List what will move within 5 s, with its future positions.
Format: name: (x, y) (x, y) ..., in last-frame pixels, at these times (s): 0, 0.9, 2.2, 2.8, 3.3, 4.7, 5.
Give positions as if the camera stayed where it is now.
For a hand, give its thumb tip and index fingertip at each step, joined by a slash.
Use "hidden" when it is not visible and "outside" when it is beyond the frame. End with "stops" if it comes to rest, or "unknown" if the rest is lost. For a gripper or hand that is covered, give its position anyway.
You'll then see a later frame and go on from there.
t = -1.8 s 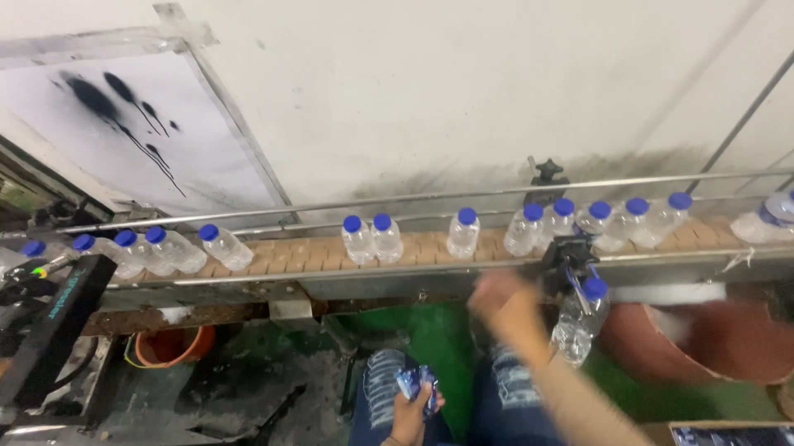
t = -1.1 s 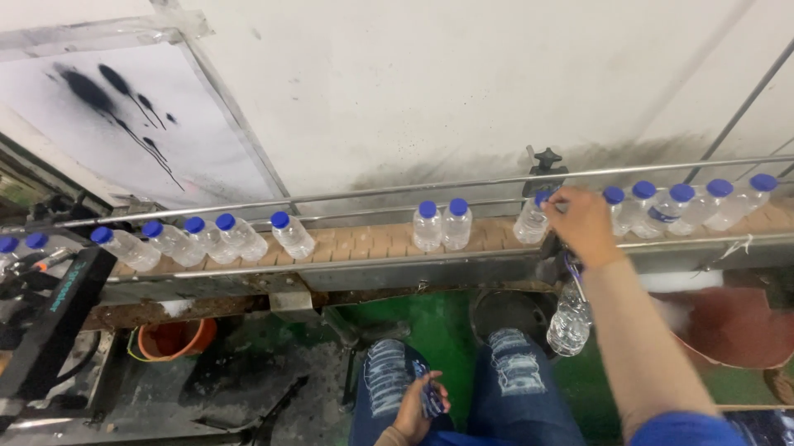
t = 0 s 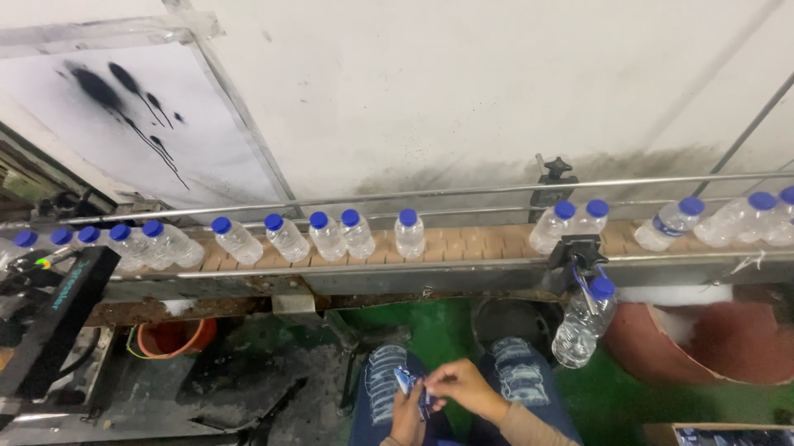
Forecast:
bundle of blue label sleeves: (413, 390) (430, 392) (422, 395) (413, 383) (425, 398) (426, 397) (436, 394)
blue label sleeve: hidden (499, 213) (691, 226) (691, 226) (691, 226) hidden hidden
blue label sleeve: hidden hidden (532, 225) (428, 353) (446, 276) (611, 231) (611, 231)
blue label sleeve: hidden hidden hidden hidden hidden (458, 256) (485, 226)
left hand: (422, 379)/(428, 380) (435, 387)/(447, 383) (425, 387)/(438, 376) (432, 384)/(431, 376) (427, 383)/(442, 376) (425, 387)/(441, 383) (443, 393)/(448, 388)
right hand: (426, 388)/(426, 388) (501, 222)/(498, 191) (519, 220)/(520, 221) (429, 369)/(436, 365) (442, 280)/(448, 289) (455, 258)/(457, 263) (489, 231)/(475, 209)

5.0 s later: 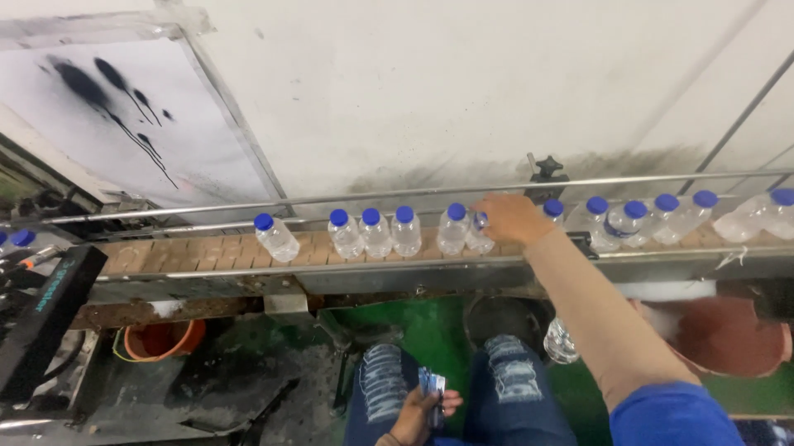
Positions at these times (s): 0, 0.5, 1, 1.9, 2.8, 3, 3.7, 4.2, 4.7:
bundle of blue label sleeves: (432, 391) (408, 386) (403, 390) (427, 389) (400, 384) (411, 388) (424, 385) (414, 387) (404, 386)
blue label sleeve: (479, 224) (536, 233) (536, 233) (536, 233) hidden hidden hidden hidden hidden
blue label sleeve: hidden hidden hidden (567, 214) (673, 221) (673, 221) hidden hidden hidden
blue label sleeve: hidden hidden hidden hidden hidden (389, 331) (420, 212) (467, 228) (532, 228)
left hand: (439, 391)/(443, 386) (421, 380)/(417, 386) (414, 380)/(418, 381) (433, 388)/(440, 383) (407, 378)/(412, 374) (399, 370)/(421, 372) (432, 384)/(439, 384) (426, 381)/(428, 387) (412, 379)/(419, 380)
right hand: (482, 230)/(468, 207) (438, 298)/(440, 275) (409, 388)/(411, 379) (571, 221)/(565, 217) (408, 379)/(411, 380) (394, 326)/(390, 330) (412, 218)/(417, 218) (469, 250)/(464, 221) (416, 385)/(423, 389)

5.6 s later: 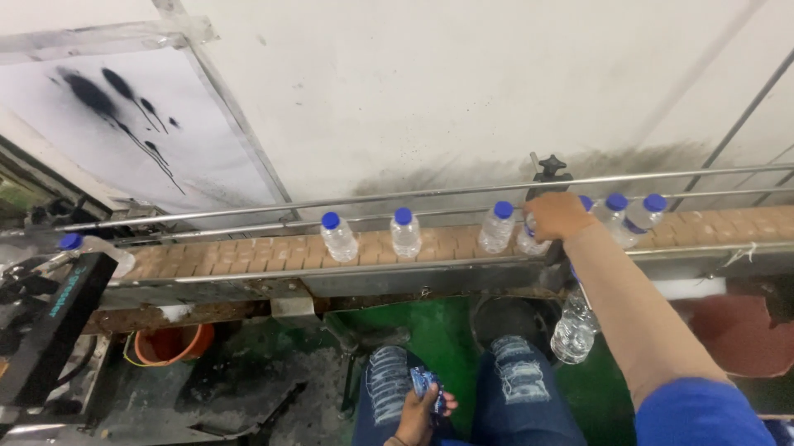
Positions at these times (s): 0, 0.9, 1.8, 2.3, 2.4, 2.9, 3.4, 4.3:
blue label sleeve: (531, 227) (769, 215) (769, 215) (769, 215) hidden hidden hidden hidden
blue label sleeve: hidden hidden (590, 218) (674, 219) (674, 219) (674, 219) (674, 219) hidden
blue label sleeve: hidden hidden hidden hidden hidden (421, 317) (425, 227) (528, 237)
left hand: (437, 383)/(445, 393) (423, 378)/(432, 383) (439, 384)/(441, 384) (432, 381)/(433, 386) (433, 383)/(434, 378) (415, 377)/(433, 376) (436, 384)/(444, 384) (419, 377)/(428, 375)
right hand: (539, 239)/(521, 212) (428, 391)/(435, 395) (592, 219)/(585, 203) (468, 337)/(471, 340) (438, 403)/(432, 364) (420, 307)/(421, 309) (426, 231)/(410, 215) (425, 388)/(430, 387)

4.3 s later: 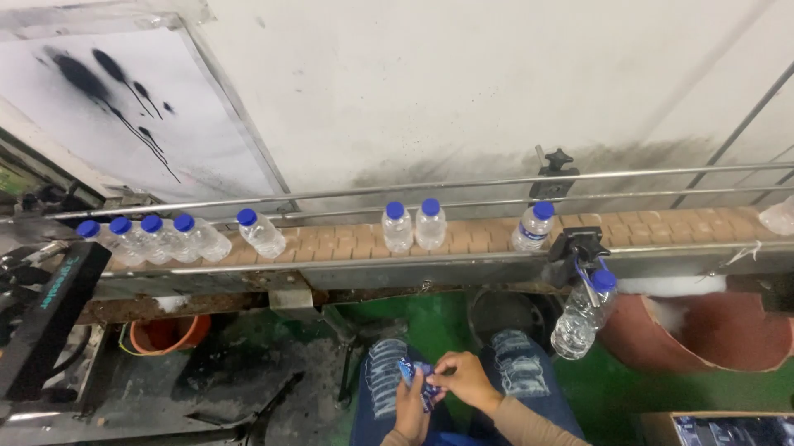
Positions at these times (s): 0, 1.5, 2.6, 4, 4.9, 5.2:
bundle of blue label sleeves: (416, 379) (414, 379) (423, 379) (437, 386) (419, 379) (412, 376)
blue label sleeve: (429, 375) (555, 227) (555, 227) hidden hidden hidden
blue label sleeve: hidden hidden (470, 226) (753, 214) stops
blue label sleeve: hidden hidden hidden (526, 221) (647, 216) (647, 216)
left hand: (420, 369)/(428, 367) (423, 368)/(432, 375) (431, 372)/(435, 376) (444, 379)/(448, 379) (425, 370)/(433, 371) (418, 371)/(426, 375)
right hand: (426, 380)/(431, 380) (428, 379)/(431, 377) (481, 231)/(470, 224) (536, 223)/(520, 217) (431, 381)/(430, 363) (430, 368)/(431, 378)

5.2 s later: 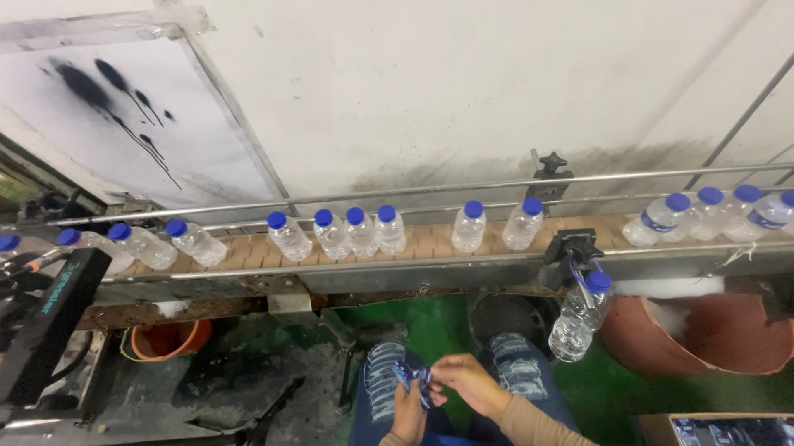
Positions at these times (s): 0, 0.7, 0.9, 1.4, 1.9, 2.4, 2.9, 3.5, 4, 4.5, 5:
bundle of blue label sleeves: (412, 382) (433, 389) (434, 389) (422, 383) (411, 381) (430, 389) (429, 384) (420, 383) (429, 390) (427, 384) (415, 384)
blue label sleeve: (422, 375) (451, 203) (476, 214) (579, 210) (579, 210) (579, 210) (579, 210) (579, 210) hidden hidden hidden
blue label sleeve: hidden hidden hidden hidden hidden (551, 190) (598, 217) (710, 210) (710, 210) (710, 210) hidden
blue label sleeve: hidden hidden hidden hidden hidden hidden hidden hidden (528, 212) (554, 228) (725, 214)
left hand: (418, 377)/(426, 380) (436, 381)/(437, 370) (441, 384)/(445, 384) (437, 380)/(435, 387) (421, 373)/(425, 372) (433, 377)/(438, 366) (438, 378)/(444, 382) (432, 374)/(438, 378) (431, 384)/(444, 381) (436, 377)/(438, 378) (424, 377)/(429, 378)
right hand: (430, 374)/(430, 384) (457, 218)/(461, 189) (482, 237)/(464, 206) (500, 224)/(499, 217) (425, 378)/(432, 380) (542, 201)/(545, 198) (593, 216)/(586, 204) (436, 384)/(439, 384) (506, 214)/(507, 211) (541, 241)/(539, 201) (431, 383)/(434, 385)

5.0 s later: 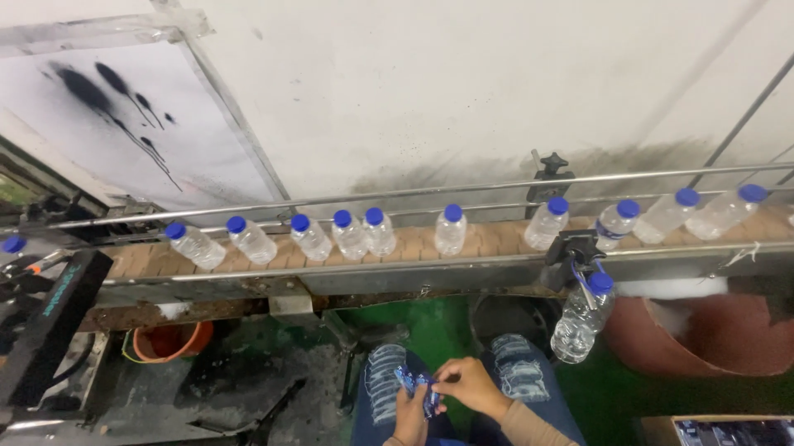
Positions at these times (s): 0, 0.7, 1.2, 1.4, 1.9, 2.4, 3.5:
bundle of blue label sleeves: (416, 388) (435, 389) (427, 388) (419, 385) (419, 383) (442, 391) hidden
blue label sleeve: hidden (446, 221) (550, 228) (614, 233) (614, 233) (614, 233) hidden
blue label sleeve: hidden hidden hidden hidden (437, 296) (492, 224) (606, 227)
left hand: (425, 381)/(430, 382) (441, 386)/(442, 382) (436, 383)/(443, 390) (428, 379)/(438, 381) (415, 376)/(436, 378) (447, 388)/(451, 389) (414, 375)/(417, 384)
right hand: (432, 387)/(435, 389) (445, 223)/(438, 194) (475, 237)/(480, 197) (427, 377)/(425, 341) (443, 292)/(446, 298) (506, 233)/(481, 208) (402, 263)/(405, 268)

